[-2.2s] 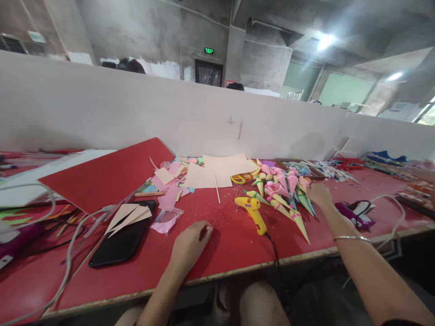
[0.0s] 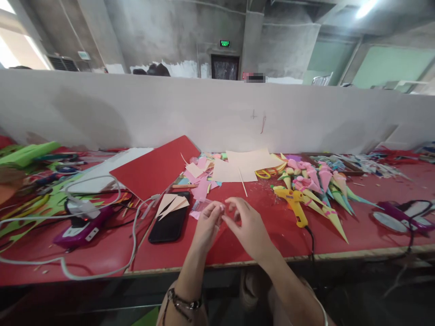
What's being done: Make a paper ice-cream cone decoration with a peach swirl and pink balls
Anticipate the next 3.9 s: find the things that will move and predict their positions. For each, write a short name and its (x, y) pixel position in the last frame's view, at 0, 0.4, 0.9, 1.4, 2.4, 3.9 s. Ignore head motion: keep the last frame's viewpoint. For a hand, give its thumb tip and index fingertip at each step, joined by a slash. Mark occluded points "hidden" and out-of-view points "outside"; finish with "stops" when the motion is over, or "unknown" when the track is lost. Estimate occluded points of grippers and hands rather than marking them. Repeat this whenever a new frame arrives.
small plastic bag of pink balls: (198, 209) (198, 209) (211, 206) (215, 212) (229, 210) hidden
tiny pink ball: (222, 209) (240, 206) (238, 205) (236, 208) hidden hidden
left hand: (224, 206)/(223, 211) (224, 204)/(224, 199) (215, 208)/(207, 204) (219, 214)/(208, 206) (229, 214)/(227, 200) (219, 177)/(214, 173)
right hand: (225, 216)/(222, 207) (243, 200)/(241, 204) (238, 205)/(237, 210) (237, 209)/(233, 207) (230, 216)/(227, 211) (226, 216)/(219, 219)

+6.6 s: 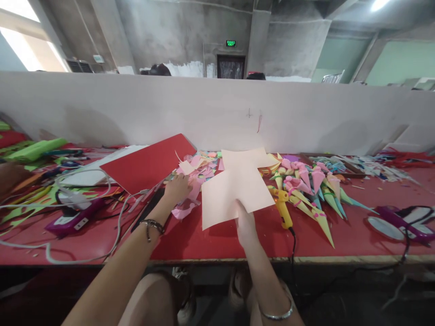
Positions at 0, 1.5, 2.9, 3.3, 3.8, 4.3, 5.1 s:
peach paper sheet: (235, 193) (234, 195) (218, 205) (215, 201) (226, 212) (225, 215) (224, 219)
right hand: (237, 198)/(238, 194) (233, 200)/(233, 195) (231, 225)/(210, 207) (215, 224)/(222, 193) (227, 206)/(225, 203) (225, 208)/(224, 204) (225, 208)/(225, 201)

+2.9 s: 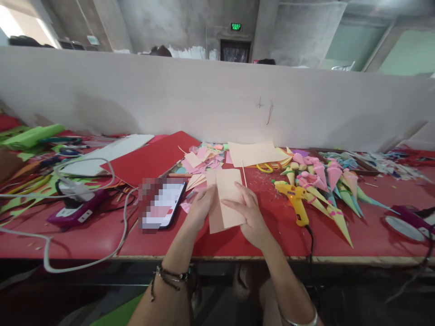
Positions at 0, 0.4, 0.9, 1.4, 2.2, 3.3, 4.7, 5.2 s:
peach paper sheet: (225, 199) (223, 195) (234, 207) (233, 210) (231, 214) (233, 222) (230, 221) (229, 216)
left hand: (217, 185)/(220, 191) (219, 186)/(218, 196) (229, 191)/(223, 201) (229, 191)/(226, 197) (230, 192)/(226, 203) (236, 203)/(235, 210) (233, 202)/(231, 208) (233, 203)/(233, 204)
right hand: (243, 221)/(222, 202) (229, 220)/(234, 188) (241, 201)/(237, 198) (238, 203)/(235, 199) (239, 203)/(236, 195) (246, 197)/(242, 203) (252, 195)/(254, 210) (248, 196)/(248, 212)

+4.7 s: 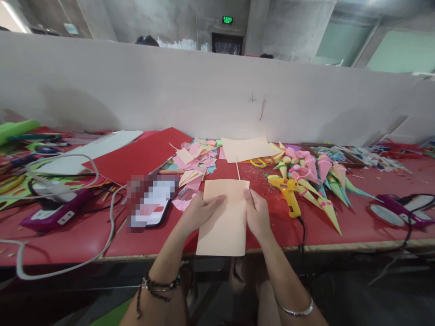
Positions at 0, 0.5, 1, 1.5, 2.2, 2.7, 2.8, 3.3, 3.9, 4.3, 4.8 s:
peach paper sheet: (224, 216) (222, 211) (229, 205) (227, 199) (230, 194) (228, 195) (224, 200) (223, 208) (218, 239) (217, 238) (218, 227)
left hand: (226, 198)/(225, 203) (226, 198)/(226, 199) (230, 208)/(231, 206) (227, 209)/(229, 219) (230, 207)/(222, 229) (229, 205)/(229, 213) (225, 202)/(227, 204) (223, 199)/(222, 197) (215, 206)/(217, 208) (215, 209)/(211, 216) (207, 204)/(205, 211)
right hand: (245, 190)/(247, 205) (241, 191)/(242, 207) (249, 188)/(244, 204) (244, 190)/(246, 208) (250, 187)/(242, 199) (245, 190)/(245, 208) (241, 192)/(245, 210) (239, 193)/(243, 208) (221, 210)/(224, 222) (224, 208)/(223, 213) (239, 196)/(235, 200)

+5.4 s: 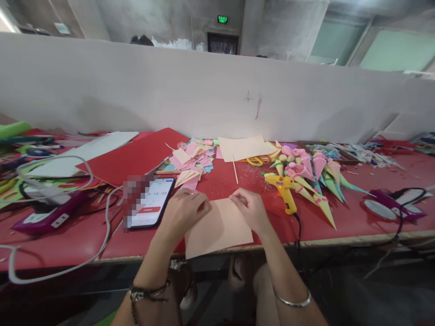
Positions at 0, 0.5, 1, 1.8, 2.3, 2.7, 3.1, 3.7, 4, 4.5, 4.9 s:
peach paper sheet: (217, 227) (215, 222) (220, 236) (215, 226) (217, 219) (213, 218) (228, 226) (220, 218) (208, 213) (217, 232) (222, 231)
left hand: (202, 201)/(202, 208) (196, 195)/(197, 198) (217, 206)/(208, 219) (214, 203)/(214, 208) (200, 196)/(202, 202) (188, 194)/(191, 196) (207, 201)/(210, 204) (201, 196)/(203, 200) (186, 192)/(187, 196) (202, 198)/(203, 200) (213, 202)/(214, 205)
right hand: (230, 197)/(232, 206) (232, 194)/(234, 204) (224, 206)/(220, 211) (224, 202)/(222, 208) (229, 198)/(228, 206) (227, 200)/(226, 206) (224, 201)/(222, 203) (239, 199)/(236, 203) (245, 196)/(242, 200) (227, 200)/(224, 205) (223, 204)/(221, 208)

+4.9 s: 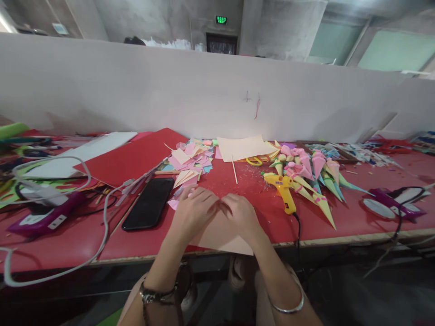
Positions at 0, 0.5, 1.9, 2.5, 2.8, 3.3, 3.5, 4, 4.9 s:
peach paper sheet: (221, 232) (229, 222) (212, 216) (219, 198) (217, 194) (212, 203) (214, 206) (216, 206) (216, 212)
left hand: (212, 203)/(213, 205) (191, 191)/(192, 195) (192, 196)/(195, 198) (174, 184)/(180, 189) (205, 198)/(204, 200) (215, 204)/(216, 212) (218, 212)/(212, 215) (217, 208)/(218, 206) (199, 190)/(202, 172)
right hand: (222, 204)/(220, 209) (227, 200)/(226, 205) (247, 194)/(242, 198) (242, 188)/(238, 191) (241, 188)/(236, 189) (208, 217)/(213, 208) (204, 226)/(212, 213) (208, 224)/(209, 204) (226, 202)/(219, 208)

